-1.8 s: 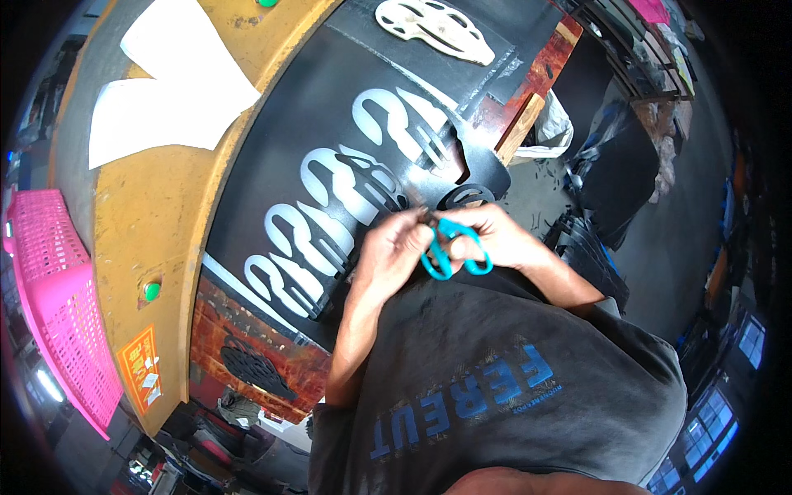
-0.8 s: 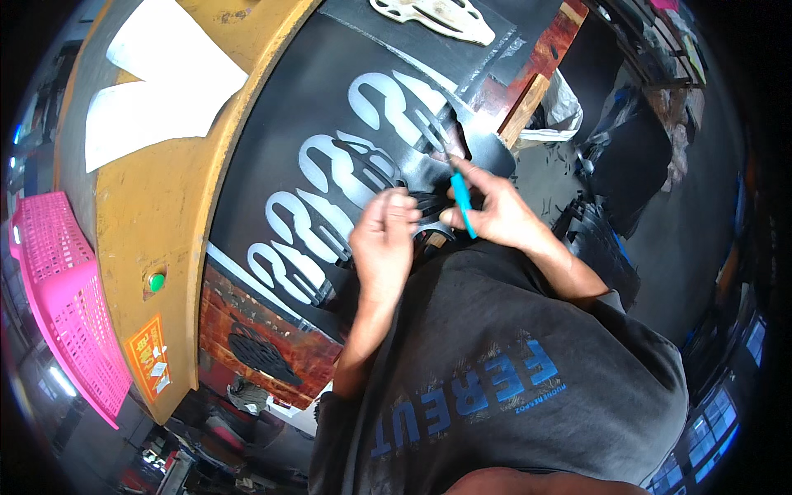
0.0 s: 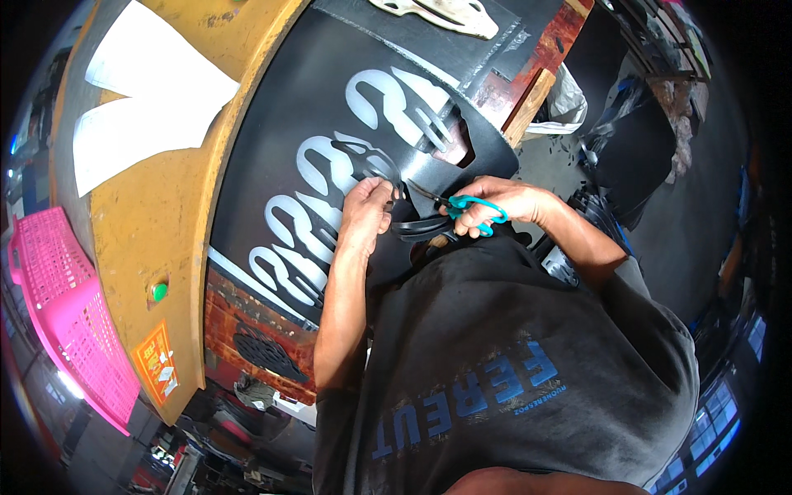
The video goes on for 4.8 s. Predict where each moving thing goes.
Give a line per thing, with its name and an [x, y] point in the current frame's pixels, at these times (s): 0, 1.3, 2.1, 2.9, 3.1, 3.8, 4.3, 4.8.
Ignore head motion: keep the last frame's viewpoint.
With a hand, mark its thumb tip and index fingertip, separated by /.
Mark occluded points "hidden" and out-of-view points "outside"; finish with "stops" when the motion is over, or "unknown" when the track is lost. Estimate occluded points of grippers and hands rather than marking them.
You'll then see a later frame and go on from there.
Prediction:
teal-handled scissors: [455, 205] [421, 207] [414, 203] [416, 202] [417, 200] [419, 197] [424, 192] [436, 155]
black die-cut leather piece: [384, 179] [382, 175] [379, 173] [380, 174] [381, 173] [382, 172] [388, 171] [370, 189]
left hand: [388, 182]/[392, 188] [387, 176]/[384, 191] [390, 180]/[386, 193] [390, 183]/[388, 194] [390, 182]/[388, 194] [390, 182]/[391, 193] [393, 183]/[393, 195] [372, 201]/[376, 203]
right hand: [462, 222]/[448, 220] [424, 219]/[410, 215] [414, 217]/[399, 209] [413, 216]/[401, 202] [415, 216]/[402, 200] [416, 210]/[405, 200] [418, 206]/[410, 196] [434, 172]/[423, 143]

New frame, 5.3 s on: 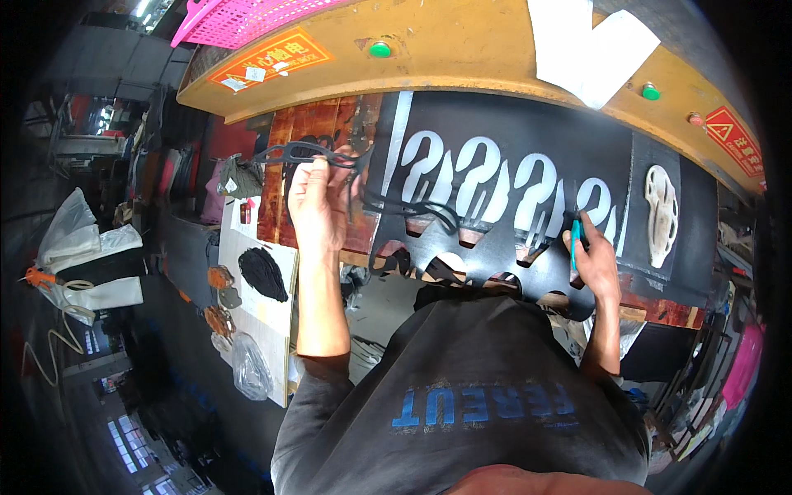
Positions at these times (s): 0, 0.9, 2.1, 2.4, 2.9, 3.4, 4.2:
teal-handled scissors: [575, 235] [573, 219] [573, 219] [573, 219] [564, 214] [608, 141] hidden
black die-cut leather piece: [340, 163] [329, 119] [297, 176] hidden hidden hidden hidden
left hand: [321, 157]/[332, 155] [293, 146]/[304, 139] [323, 241]/[332, 239] [344, 230]/[347, 230] [390, 226]/[381, 208] [384, 223]/[373, 212] [372, 238]/[373, 244]
right hand: [570, 232]/[586, 210] [434, 136]/[444, 137] [321, 244]/[307, 239] [393, 236]/[387, 229] [555, 246]/[577, 214] [623, 166]/[624, 134] [610, 258]/[619, 253]

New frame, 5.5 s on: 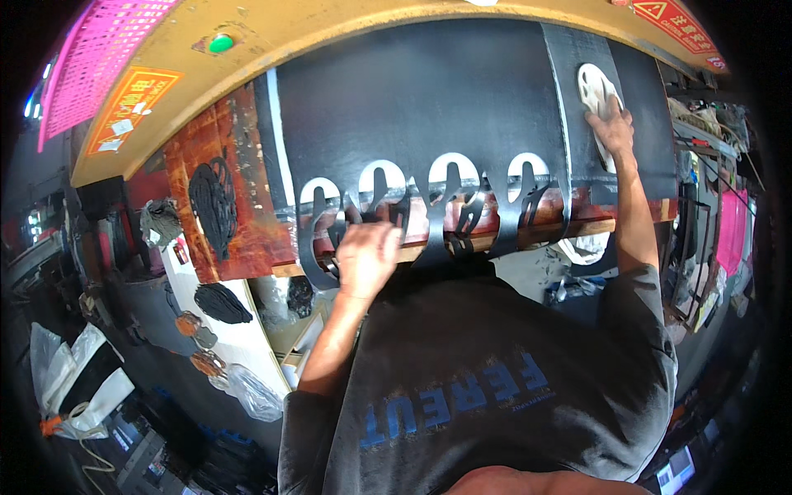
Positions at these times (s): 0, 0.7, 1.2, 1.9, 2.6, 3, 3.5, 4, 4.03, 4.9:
black leather sheet with cutouts: [421, 136] [425, 134] [430, 133] [419, 144] [425, 134] [417, 141] [402, 138] [400, 138] [401, 137] [419, 136]
white cutting die: [601, 109] [601, 115] [601, 115] [601, 115] [601, 115] [605, 110] [574, 129] [519, 107] [518, 106] [601, 121]
left hand: [391, 235]/[382, 226] [403, 205]/[422, 208] [471, 203]/[476, 219] [427, 237]/[419, 241] [405, 223]/[395, 207] [415, 190]/[402, 138] [293, 181]/[286, 173] [305, 228]/[314, 234] [305, 228]/[314, 235] [288, 207]/[300, 211]
right hand: [588, 113]/[611, 95] [553, 216]/[551, 222] [555, 201]/[550, 207] [445, 257]/[449, 219] [560, 160]/[560, 143] [594, 123]/[613, 99] [570, 150]/[588, 129] [509, 138]/[526, 111] [510, 138]/[526, 111] [561, 181]/[559, 195]

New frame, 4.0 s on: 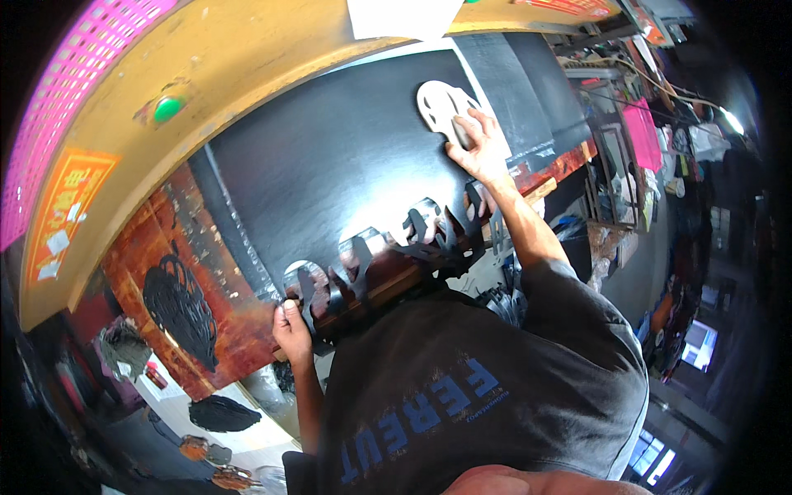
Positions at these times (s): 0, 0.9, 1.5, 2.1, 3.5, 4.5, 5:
black leather sheet with cutouts: [349, 179] [367, 172] [360, 170] [359, 164] [367, 169] [405, 228] [379, 248]
white cutting die: [450, 116] [517, 104] [514, 95] [461, 110] [315, 162] stops
red-brown wooden sliding board: [355, 186] [355, 186] [355, 186] [355, 186] [353, 191] [373, 211] [364, 218]
left hand: [287, 302]/[296, 305] [265, 286]/[276, 287] [284, 286]/[297, 291] [287, 286]/[302, 284] [298, 302]/[301, 302] [261, 281]/[259, 275] [273, 289]/[272, 282]
right hand: [450, 147]/[456, 118] [501, 167]/[502, 178] [507, 114]/[520, 88] [468, 146]/[466, 114] [350, 159]/[355, 145] [494, 171]/[500, 147] [419, 209]/[422, 207]

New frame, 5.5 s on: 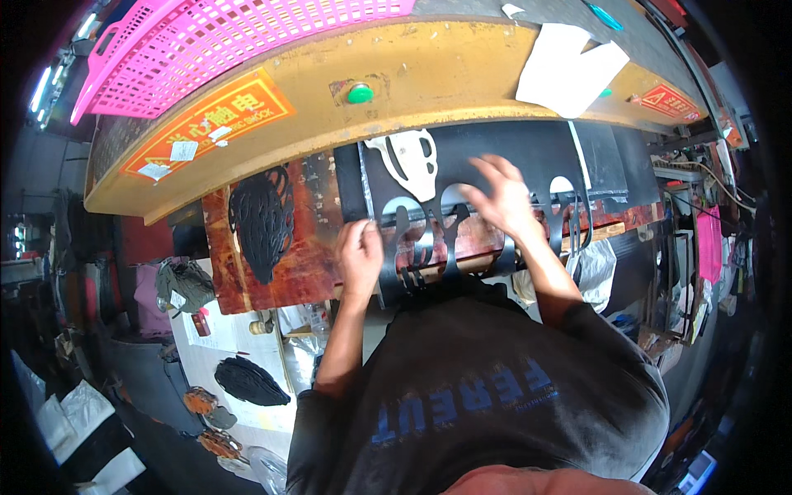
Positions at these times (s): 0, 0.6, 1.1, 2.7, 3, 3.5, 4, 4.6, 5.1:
black leather sheet with cutouts: [470, 179] [470, 179] [470, 179] [463, 197] [468, 203] [477, 222] [472, 238] [472, 238] [483, 273]
white cutting die: [408, 158] [444, 178] [478, 177] hidden hidden [464, 185] [507, 209] [527, 209] [564, 253]
red-brown wooden sliding board: [452, 198] [469, 242] [469, 242] [449, 192] [453, 198] [472, 233] [469, 249] [469, 249] [476, 284]
left hand: [369, 227]/[369, 223] [434, 285]/[420, 270] [446, 271]/[432, 248] [457, 210]/[452, 200] [462, 219]/[456, 205] [480, 247]/[472, 252] [475, 281]/[468, 288] [471, 272]/[464, 280] [508, 331]/[500, 329]
right hand: [466, 193]/[475, 165] [434, 201]/[427, 176] [472, 220]/[474, 180] [512, 184]/[514, 183] [516, 192]/[519, 196] [495, 223]/[503, 189] [517, 222]/[505, 197] [530, 241]/[533, 214] [624, 253]/[632, 238]

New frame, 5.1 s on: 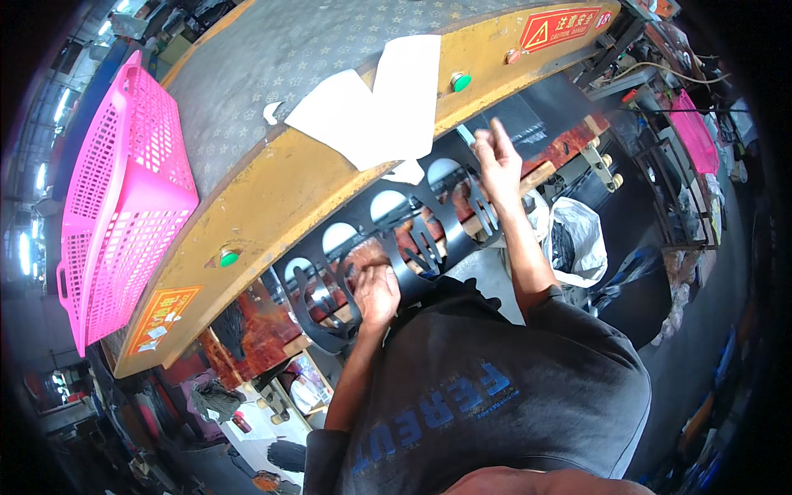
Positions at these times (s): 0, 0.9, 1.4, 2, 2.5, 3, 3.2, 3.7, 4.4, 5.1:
black leather sheet with cutouts: [390, 229] [398, 244] [406, 259] [420, 276] [420, 276] [448, 258] [476, 249] [464, 249] [467, 258] [485, 280]
white cutting die: [406, 171] [419, 200] [426, 216] [484, 242] [482, 220] [504, 188] [539, 178] hidden hidden [524, 200]
red-brown wooden sliding board: [390, 241] [400, 228] [412, 263] [426, 281] [426, 281] [452, 267] [479, 262] [469, 256] [471, 246] [492, 289]
left hand: [389, 265]/[385, 267] [380, 255]/[376, 260] [421, 283]/[419, 284] [442, 303]/[439, 308] [443, 301]/[439, 308] [455, 275]/[450, 281] [461, 257]/[457, 264] [480, 278]/[473, 275] [470, 271]/[465, 268] [533, 279]/[530, 280]
right hand: [476, 138]/[488, 120] [450, 213]/[449, 200] [440, 243]/[442, 203] [484, 247]/[473, 217] [489, 242]/[480, 212] [502, 217]/[498, 192] [550, 212]/[546, 201] [549, 168]/[559, 140] [527, 208]/[530, 209] [533, 228]/[527, 191]

